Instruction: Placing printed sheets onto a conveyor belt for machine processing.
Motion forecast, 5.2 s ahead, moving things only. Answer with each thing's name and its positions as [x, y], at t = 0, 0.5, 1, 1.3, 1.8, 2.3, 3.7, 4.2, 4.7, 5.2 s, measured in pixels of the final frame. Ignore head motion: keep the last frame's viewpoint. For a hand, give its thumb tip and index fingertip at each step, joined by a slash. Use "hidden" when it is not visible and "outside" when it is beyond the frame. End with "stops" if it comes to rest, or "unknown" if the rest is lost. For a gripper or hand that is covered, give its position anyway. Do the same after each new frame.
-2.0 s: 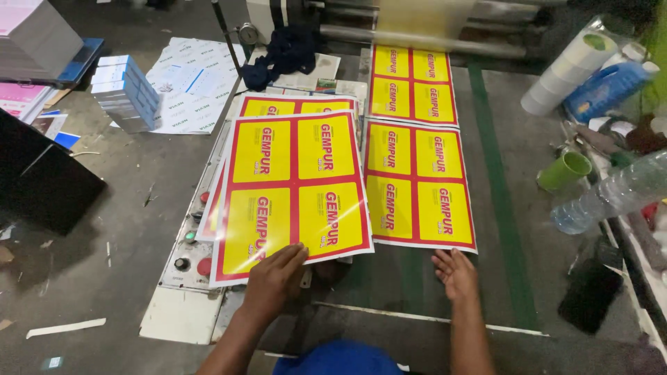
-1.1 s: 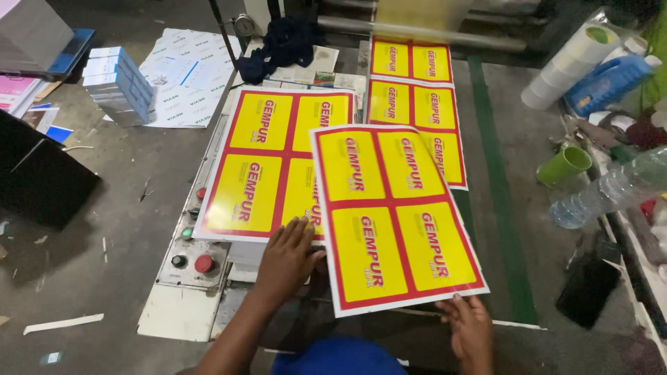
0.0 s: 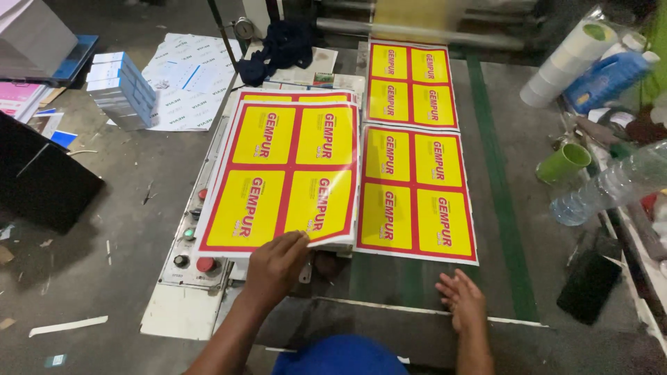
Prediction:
yellow and red GEMPUR sheet: [289, 168] [320, 202] [401, 214] [427, 235] [421, 216] [407, 71] stops
yellow and red GEMPUR sheet: [295, 98] [295, 98] [295, 98] [295, 98] [290, 163] [312, 187] [422, 242] [400, 90] stops
yellow and red GEMPUR sheet: hidden hidden hidden hidden hidden [240, 153] [290, 163] [291, 171] [335, 200] [403, 217]
left hand: [305, 250]/[304, 237] [370, 290]/[368, 272] [320, 256]/[308, 230] [307, 254]/[305, 239] [303, 235]/[300, 227] [346, 272]/[345, 263] [305, 238]/[303, 231] [297, 240]/[296, 232] [381, 304]/[379, 290] [320, 255]/[310, 230]
right hand: [457, 276]/[458, 271] [394, 283]/[388, 275] [464, 303]/[461, 300] [485, 323]/[483, 320] [465, 290]/[463, 288] [430, 292]/[427, 283] [471, 328]/[469, 323] [469, 291]/[462, 290] [401, 296]/[393, 287] [462, 308]/[459, 301]

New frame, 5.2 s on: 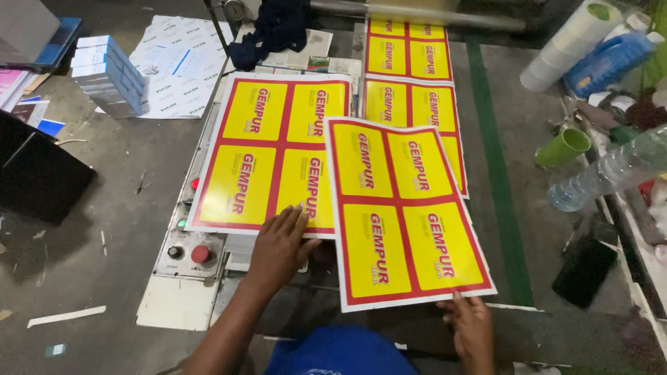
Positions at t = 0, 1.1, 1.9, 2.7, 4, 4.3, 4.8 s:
yellow and red GEMPUR sheet: [398, 203] [407, 193] [392, 42] stops
yellow and red GEMPUR sheet: [280, 145] [281, 149] [331, 186] [419, 224] [396, 96] stops
yellow and red GEMPUR sheet: hidden hidden [244, 143] [244, 143] [309, 181] [346, 186] [415, 222]
left hand: [315, 242]/[304, 217] [298, 229]/[297, 220] [374, 286]/[369, 270] [305, 239]/[304, 225] [364, 281]/[368, 261] [370, 285]/[369, 263] [305, 246]/[300, 223]
right hand: [457, 293]/[454, 287] [453, 273]/[451, 272] [404, 277]/[398, 272] [470, 314]/[469, 308] [395, 282]/[389, 272] [411, 276]/[407, 272] [471, 307]/[469, 305]

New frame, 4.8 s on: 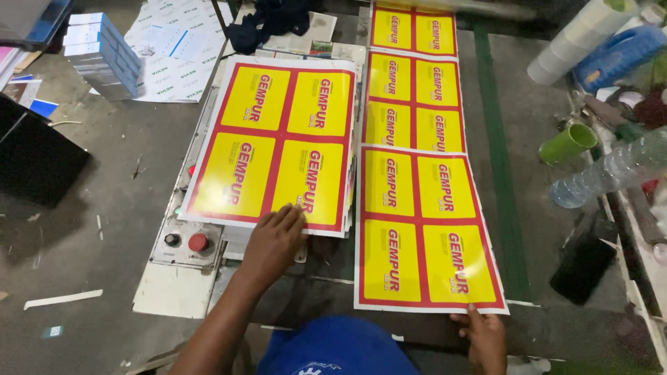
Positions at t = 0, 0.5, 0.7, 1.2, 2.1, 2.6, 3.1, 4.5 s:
yellow and red GEMPUR sheet: [419, 221] [413, 210] [412, 196] [409, 101] stops
yellow and red GEMPUR sheet: [281, 135] [282, 141] [280, 143] [314, 175] [419, 216] [410, 217] [370, 41] [370, 41]
yellow and red GEMPUR sheet: hidden hidden hidden [234, 134] [234, 134] [280, 137] [277, 150] [417, 226]
left hand: [305, 240]/[300, 217] [301, 231]/[302, 219] [300, 232]/[300, 219] [366, 271]/[363, 261] [309, 239]/[304, 212] [297, 219]/[297, 212] [302, 232]/[300, 223] [296, 237]/[295, 220]
right hand: [470, 303]/[467, 301] [457, 286]/[455, 284] [457, 269]/[454, 269] [403, 278]/[399, 266] [467, 300]/[466, 298] [454, 295]/[452, 292] [460, 280]/[459, 275] [477, 312]/[476, 305]

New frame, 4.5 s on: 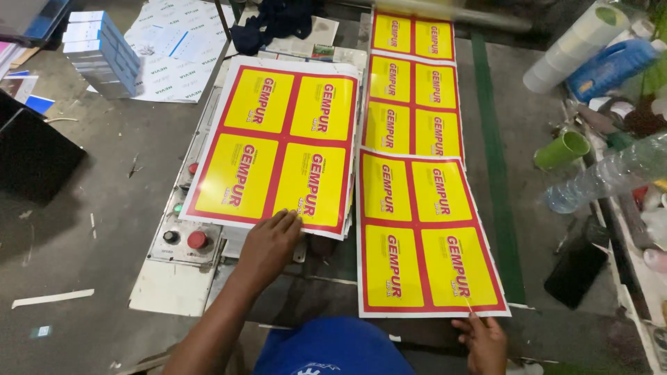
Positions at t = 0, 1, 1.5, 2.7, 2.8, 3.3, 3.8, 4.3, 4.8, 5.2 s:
yellow and red GEMPUR sheet: [417, 225] [406, 172] [411, 19] stops
yellow and red GEMPUR sheet: [285, 138] [277, 141] [304, 163] [420, 208] [419, 208] [409, 168] [416, 122] stops
yellow and red GEMPUR sheet: hidden hidden [284, 140] [284, 140] [284, 140] [278, 142] [316, 161] [348, 156] [338, 155] [383, 168]
left hand: [297, 235]/[296, 218] [289, 223]/[288, 213] [352, 261]/[353, 246] [297, 238]/[295, 220] [295, 238]/[296, 222] [290, 229]/[290, 217] [353, 256]/[352, 243] [362, 266]/[361, 247] [355, 265]/[354, 248] [314, 233]/[311, 217]
right hand: [472, 312]/[472, 306] [449, 250]/[449, 247] [387, 269]/[383, 257] [473, 299]/[471, 292] [470, 297]/[469, 291] [451, 238]/[448, 234] [402, 258]/[397, 250] [409, 258]/[402, 247] [389, 235]/[386, 234] [438, 251]/[443, 247]

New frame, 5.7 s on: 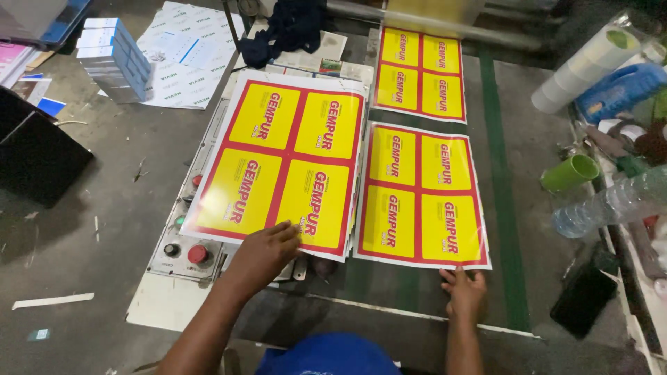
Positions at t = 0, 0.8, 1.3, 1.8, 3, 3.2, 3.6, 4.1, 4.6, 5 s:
yellow and red GEMPUR sheet: [419, 191] [435, 48] [435, 48] [435, 48] [435, 48] [435, 48] [435, 48] [435, 48] hidden hidden
yellow and red GEMPUR sheet: [288, 155] [290, 146] [348, 170] [420, 204] [440, 137] stops
yellow and red GEMPUR sheet: hidden hidden [276, 147] [276, 147] [343, 215] [365, 239] [428, 235] [433, 220] [454, 57] [454, 57]
yellow and red GEMPUR sheet: hidden hidden hidden hidden [249, 146] [249, 146] [249, 146] [293, 157] [288, 163] [322, 191]
left hand: [295, 254]/[298, 240] [296, 231]/[294, 220] [368, 269]/[366, 250] [302, 252]/[301, 232] [376, 289]/[373, 276] [369, 288]/[369, 271] [316, 259]/[309, 233] [305, 253]/[309, 240] [302, 245]/[300, 236] [373, 287]/[371, 273]
right hand: [461, 266]/[466, 263] [426, 229]/[427, 223] [397, 256]/[391, 251] [459, 277]/[459, 276] [390, 276]/[380, 271] [410, 276]/[406, 271] [470, 294]/[471, 291] [458, 272]/[458, 271] [448, 258]/[445, 254] [392, 280]/[385, 271]

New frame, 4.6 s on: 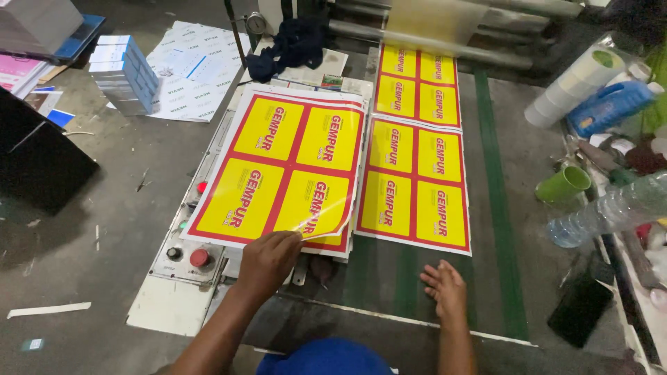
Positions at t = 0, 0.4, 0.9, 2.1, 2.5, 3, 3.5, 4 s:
yellow and red GEMPUR sheet: [290, 166] [321, 190] [374, 197] [434, 113] stops
yellow and red GEMPUR sheet: hidden [240, 153] [240, 153] [294, 164] [327, 190] [382, 212] [423, 237] [414, 206]
left hand: [301, 247]/[299, 238] [369, 288]/[367, 275] [334, 266]/[331, 249] [305, 254]/[305, 240] [372, 290]/[373, 275] [329, 264]/[326, 248] [300, 255]/[306, 240] [296, 252]/[303, 235]
right hand: [443, 265]/[440, 261] [389, 284]/[381, 276] [439, 287]/[437, 282] [447, 273]/[446, 269] [388, 291]/[383, 281] [449, 292]/[449, 291] [478, 316]/[480, 311] [455, 279]/[453, 276]

